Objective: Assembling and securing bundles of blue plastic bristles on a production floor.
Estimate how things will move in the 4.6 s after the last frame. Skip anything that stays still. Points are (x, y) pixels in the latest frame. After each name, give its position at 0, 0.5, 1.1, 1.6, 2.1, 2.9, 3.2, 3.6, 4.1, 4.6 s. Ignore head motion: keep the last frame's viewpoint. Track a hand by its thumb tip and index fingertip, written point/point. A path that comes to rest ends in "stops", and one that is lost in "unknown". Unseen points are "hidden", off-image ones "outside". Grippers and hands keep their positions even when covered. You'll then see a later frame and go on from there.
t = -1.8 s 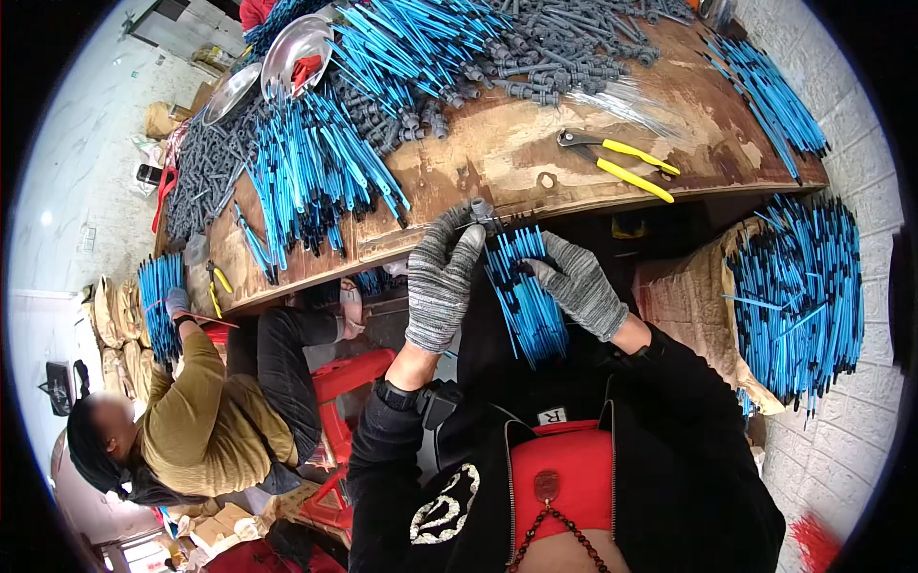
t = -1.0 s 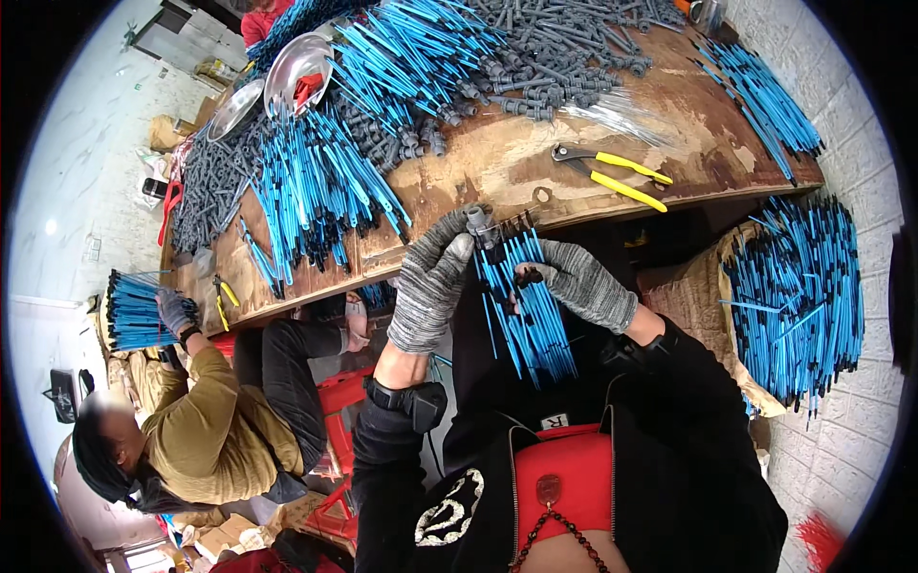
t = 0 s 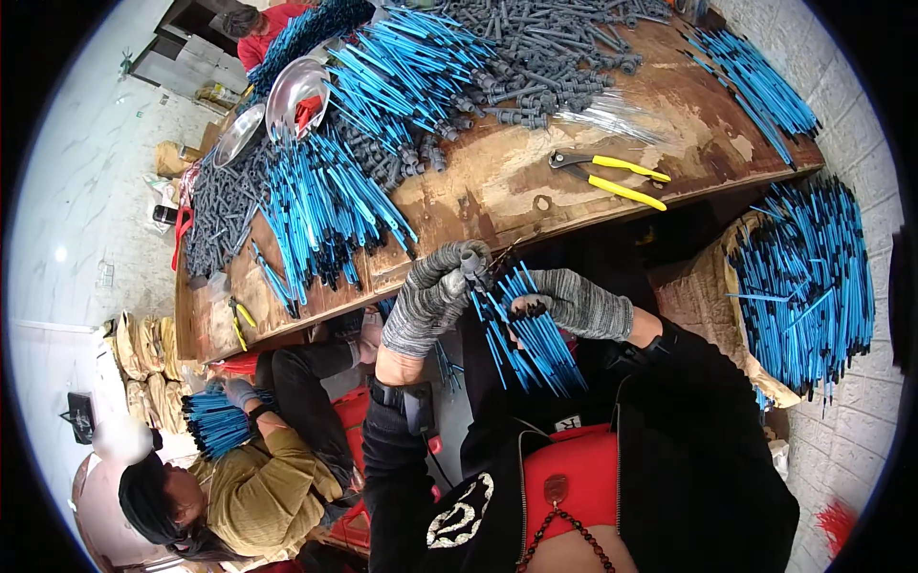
blue rib bundle with gray hub: (516, 315) (505, 329) (507, 323) (529, 325) (532, 324) (517, 321) (502, 342) (478, 354) (470, 373) (475, 382)
left hand: (457, 282)/(471, 249) (480, 305)/(469, 285) (467, 292)/(476, 260) (511, 294)/(512, 266) (518, 295)/(517, 266) (499, 289)/(496, 275) (487, 315)/(499, 292) (444, 332)/(450, 305) (450, 342)/(445, 324) (451, 345)/(446, 329)
right hand: (519, 301)/(506, 303) (507, 330)/(508, 320) (510, 327)/(508, 317) (526, 333)/(523, 324) (521, 339)/(519, 319) (519, 332)/(526, 308) (513, 353)/(511, 332) (489, 368)/(480, 354) (485, 382)/(461, 380) (484, 387)/(465, 378)

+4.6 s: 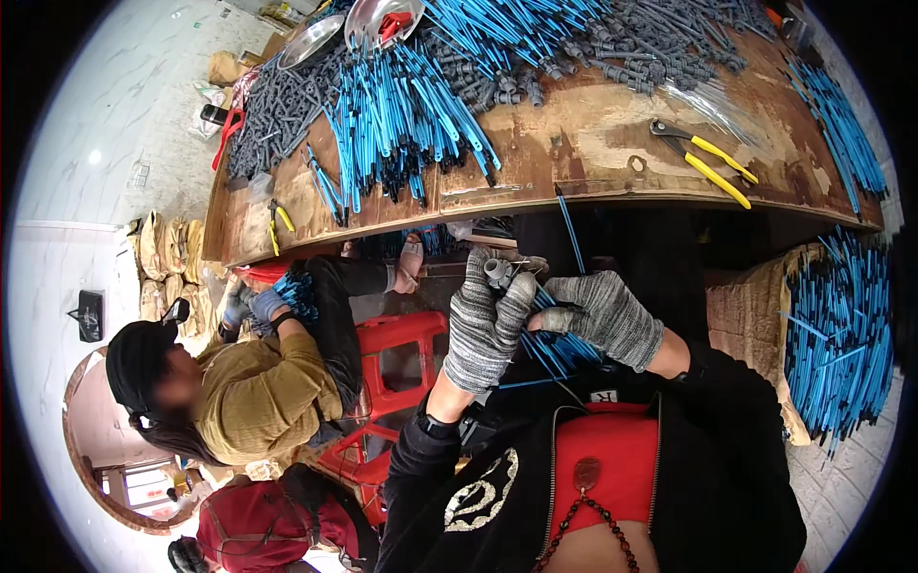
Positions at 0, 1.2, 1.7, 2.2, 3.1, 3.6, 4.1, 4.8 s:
blue rib bundle with gray hub: (539, 324) (537, 325) (569, 267) (568, 315) (563, 357) (569, 350) (592, 332) (605, 383)
yellow-handled cutting pliers: (700, 152) (700, 152) (692, 160) (660, 254) (639, 289) (647, 286) (678, 338) (720, 366)
left hand: (527, 278)/(523, 260) (539, 277)/(537, 268) (578, 243)/(573, 236) (591, 300)/(586, 286) (579, 337)/(570, 293) (595, 328)/(586, 298) (620, 356)/(614, 324) (616, 424)/(627, 385)
right hand: (546, 332)/(529, 318) (553, 310)/(547, 299) (703, 175)/(712, 140) (644, 256)/(630, 219) (651, 273)/(608, 240) (662, 275)/(617, 245) (662, 386)/(661, 307) (708, 367)/(701, 310)

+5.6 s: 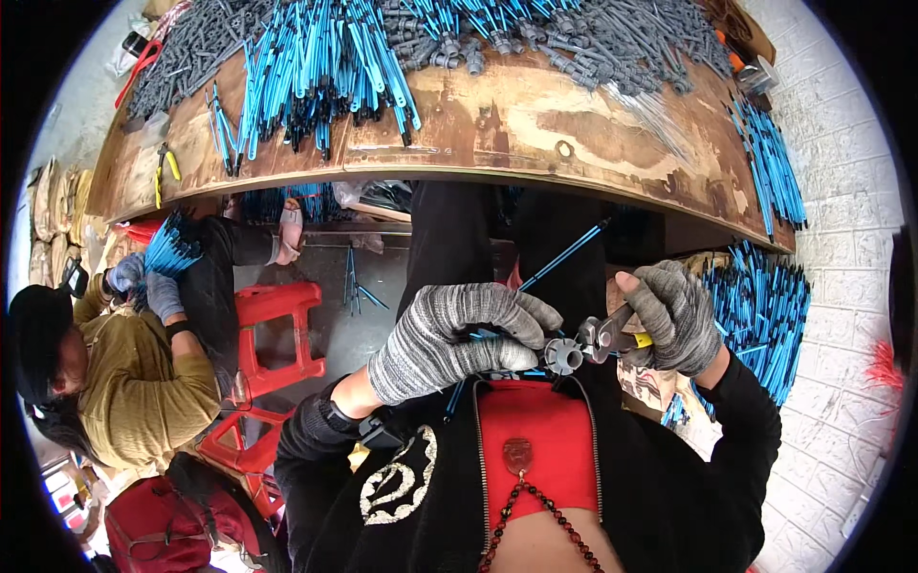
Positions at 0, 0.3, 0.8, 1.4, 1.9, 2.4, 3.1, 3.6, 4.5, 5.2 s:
blue rib bundle with gray hub: (519, 347) (518, 344) (515, 330) (511, 341) (491, 293) (441, 328) (468, 323) (464, 304) (465, 313) (472, 318)
yellow-handled cutting pliers: (634, 329) (630, 323) (628, 318) (617, 322) (582, 279) (496, 269) (546, 288) (540, 259) (550, 284) (558, 303)
left hand: (527, 370)/(533, 338) (530, 358)/(535, 332) (536, 339)/(534, 323) (538, 347)/(537, 317) (522, 302)/(518, 273) (449, 318)/(435, 283) (497, 321)/(496, 260) (495, 297)/(495, 246) (492, 321)/(502, 276) (496, 320)/(505, 289)
right hand: (613, 351)/(618, 274) (613, 343)/(617, 267) (617, 330)/(611, 261) (618, 325)/(609, 274) (588, 301)/(581, 253) (515, 294)/(490, 244) (556, 314)/(544, 259) (547, 284)/(545, 228) (561, 314)/(556, 277) (561, 322)/(557, 322)

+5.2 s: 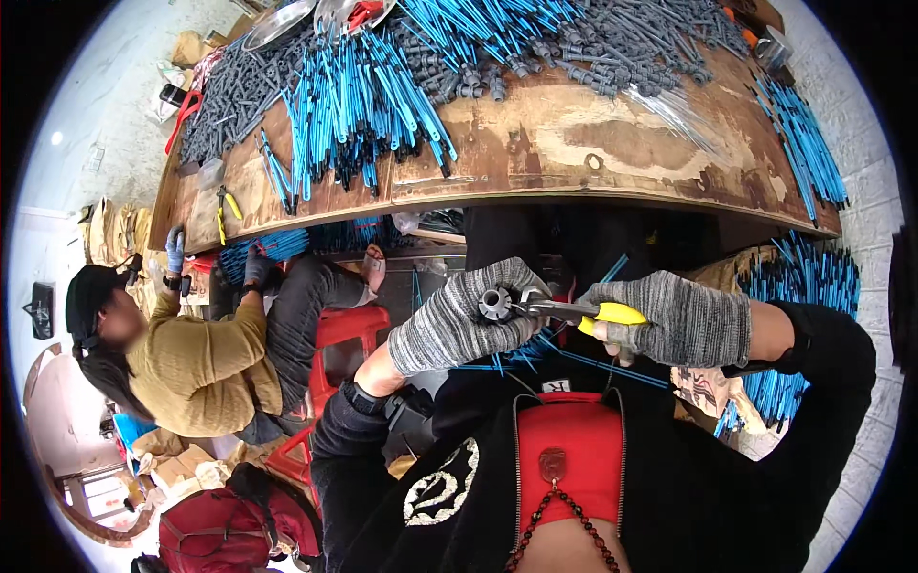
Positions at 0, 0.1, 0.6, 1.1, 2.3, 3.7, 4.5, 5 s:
blue rib bundle with gray hub: (512, 332) (513, 334) (515, 330) (512, 333) (490, 336) (515, 315) (518, 304) (518, 319)
yellow-handled cutting pliers: (591, 314) (596, 317) (596, 316) (593, 325) (563, 317) (587, 285) (596, 265) (603, 305)
left hand: (534, 333)/(542, 303) (536, 338)/(543, 308) (541, 331)/(545, 305) (541, 330)/(548, 306) (507, 342)/(511, 302) (560, 323)/(556, 261) (566, 317)/(559, 253) (566, 336)/(560, 273)
right hand: (592, 332)/(593, 333) (595, 339)/(598, 340) (592, 338)/(594, 321) (589, 342)/(590, 321) (568, 331)/(544, 295) (607, 328)/(599, 264) (620, 301)/(612, 253) (616, 323)/(619, 293)

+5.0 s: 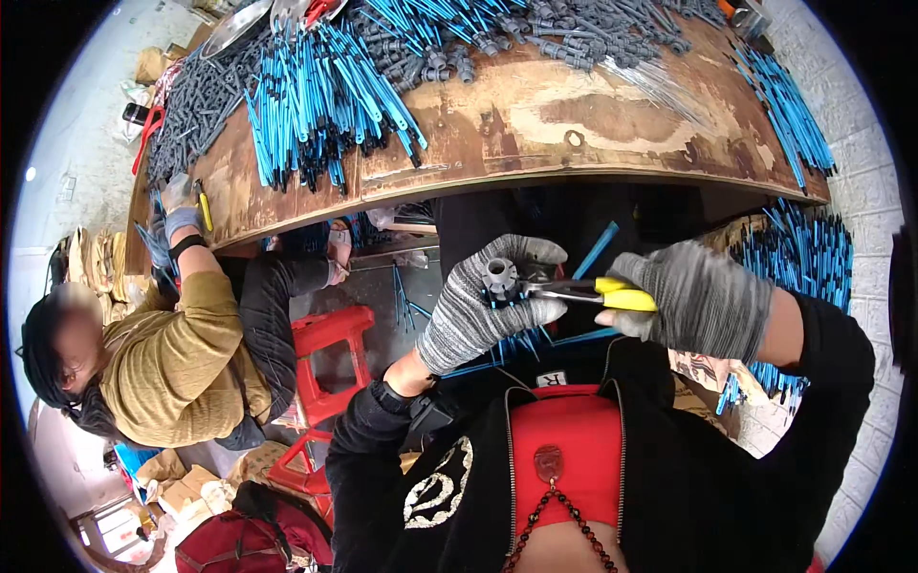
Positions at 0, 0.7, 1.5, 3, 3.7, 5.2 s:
blue rib bundle with gray hub: (509, 312) (503, 327) (415, 328) (524, 322) (528, 375) (510, 292)
yellow-handled cutting pliers: (600, 292) (603, 325) (598, 159) (627, 135) stops
left hand: (562, 327)/(549, 259) (556, 353)/(546, 304) (322, 291)/(338, 261) (507, 313)/(505, 283) (508, 360)/(517, 352) (489, 316)/(502, 277)
right hand: (613, 308)/(614, 276) (607, 349)/(607, 359) (591, 189)/(599, 168) (533, 322)/(527, 288) (553, 386)/(544, 354) (609, 31)/(606, 30)

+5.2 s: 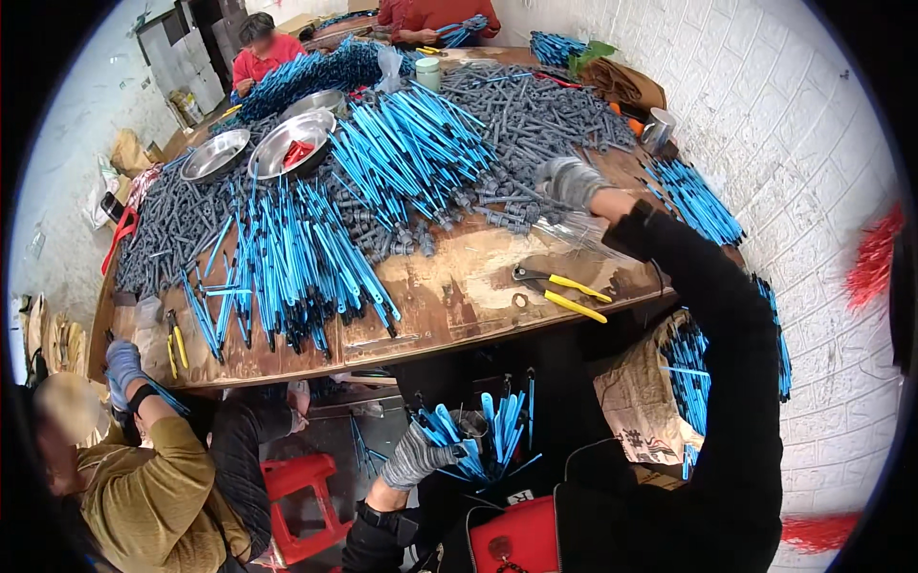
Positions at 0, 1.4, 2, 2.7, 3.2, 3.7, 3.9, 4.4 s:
blue rib bundle with gray hub: (480, 437) (537, 483) (537, 478) (532, 468) (516, 468) (511, 460) (516, 457) (511, 481)
gray notched plastic cap: hidden (530, 465) (537, 464) (538, 455) (527, 455) (500, 452) (513, 449) (508, 475)
left hand: (468, 459)/(471, 426) (530, 497)/(524, 470) (533, 487)/(523, 461) (527, 477)/(515, 451) (512, 478)/(500, 451) (514, 474)/(501, 446) (517, 474)/(502, 445) (481, 487)/(488, 460)
right hand: (534, 195)/(531, 193) (541, 456)/(532, 452) (544, 455)/(534, 446) (551, 451)/(536, 444) (535, 454)/(522, 447) (561, 460)/(526, 431) (525, 473)/(514, 435) (520, 489)/(516, 461)

